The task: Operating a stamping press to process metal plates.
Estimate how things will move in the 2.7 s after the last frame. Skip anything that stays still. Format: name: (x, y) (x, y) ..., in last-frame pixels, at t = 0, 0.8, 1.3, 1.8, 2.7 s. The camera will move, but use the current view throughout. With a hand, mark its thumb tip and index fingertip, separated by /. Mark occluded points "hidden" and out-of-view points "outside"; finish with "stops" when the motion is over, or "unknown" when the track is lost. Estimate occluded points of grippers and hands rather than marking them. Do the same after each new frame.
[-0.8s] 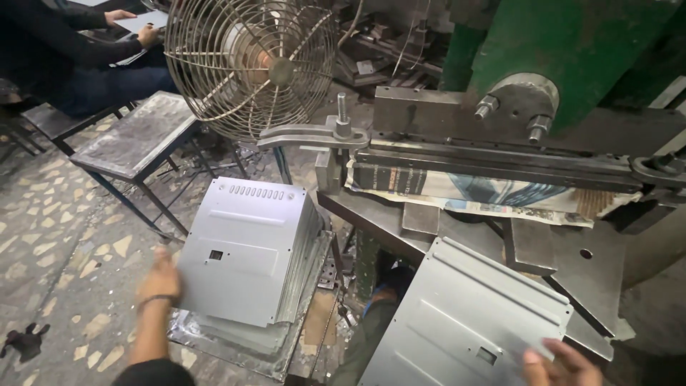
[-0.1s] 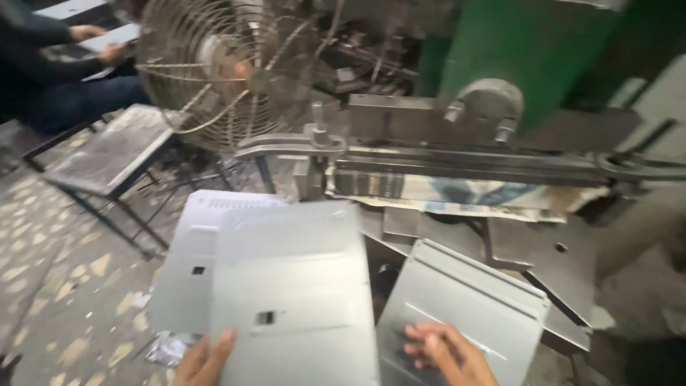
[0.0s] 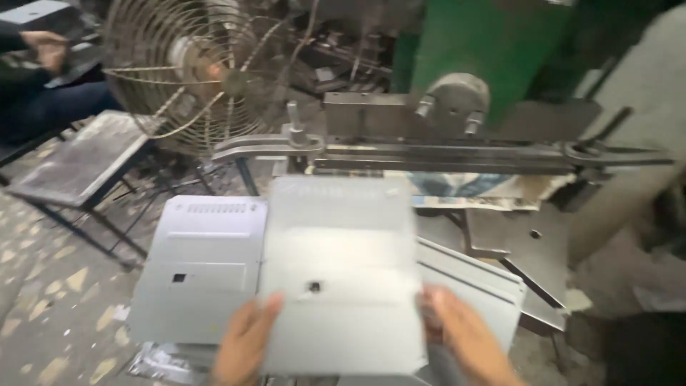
gray metal plate with vent slots and square hole: (341, 274) (446, 225) (464, 226) (465, 229) (459, 241)
left hand: (270, 310)/(278, 300) (393, 230)/(402, 236) (412, 230)/(417, 240) (418, 235)/(419, 240) (391, 232)/(395, 236)
right hand: (441, 295)/(424, 293) (505, 229)/(504, 237) (523, 229)/(520, 237) (522, 225)/(532, 223) (518, 235)/(506, 240)

